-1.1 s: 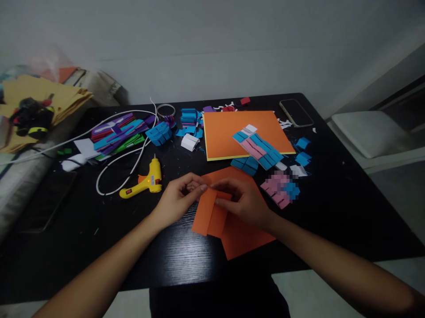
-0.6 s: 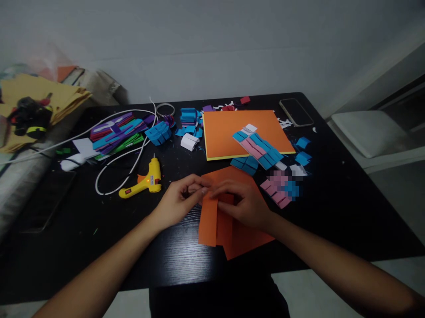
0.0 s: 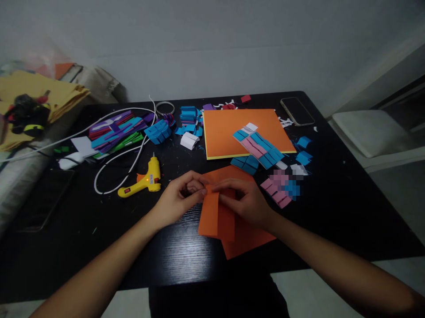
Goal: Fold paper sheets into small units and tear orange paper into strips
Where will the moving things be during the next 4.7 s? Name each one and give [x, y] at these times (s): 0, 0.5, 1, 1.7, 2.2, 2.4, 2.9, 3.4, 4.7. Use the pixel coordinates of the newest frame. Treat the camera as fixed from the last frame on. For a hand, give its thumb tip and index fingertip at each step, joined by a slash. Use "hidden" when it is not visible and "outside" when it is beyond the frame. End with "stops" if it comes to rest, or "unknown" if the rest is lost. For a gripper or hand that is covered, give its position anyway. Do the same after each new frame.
small folded orange paper: [216, 215] [214, 197] [212, 193] [212, 191] [214, 191] [214, 192] [212, 191] [208, 189] [206, 183]
left hand: [208, 190]/[208, 185] [199, 181]/[203, 179] [201, 189]/[202, 175] [208, 185]/[204, 185] [209, 192]/[208, 188] [203, 191]/[210, 185] [201, 184]/[202, 179] [200, 181]/[198, 176] [197, 177]/[189, 161]
right hand: [215, 196]/[211, 190] [229, 192]/[216, 179] [226, 192]/[217, 180] [216, 187]/[216, 185] [221, 190]/[219, 184] [228, 188]/[220, 180] [223, 185]/[221, 168] [222, 180]/[222, 172] [223, 179]/[222, 173]

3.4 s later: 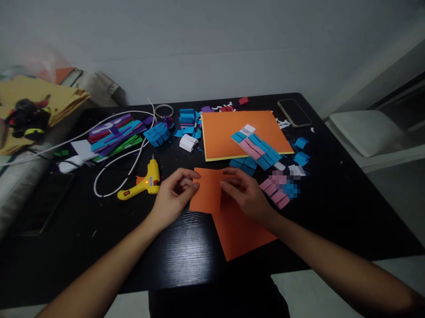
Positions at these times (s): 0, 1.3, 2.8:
left hand: [199, 182]/[197, 177] [196, 178]/[188, 162] [196, 184]/[202, 183]
right hand: [220, 181]/[220, 172] [221, 180]/[220, 174] [236, 171]/[240, 152]

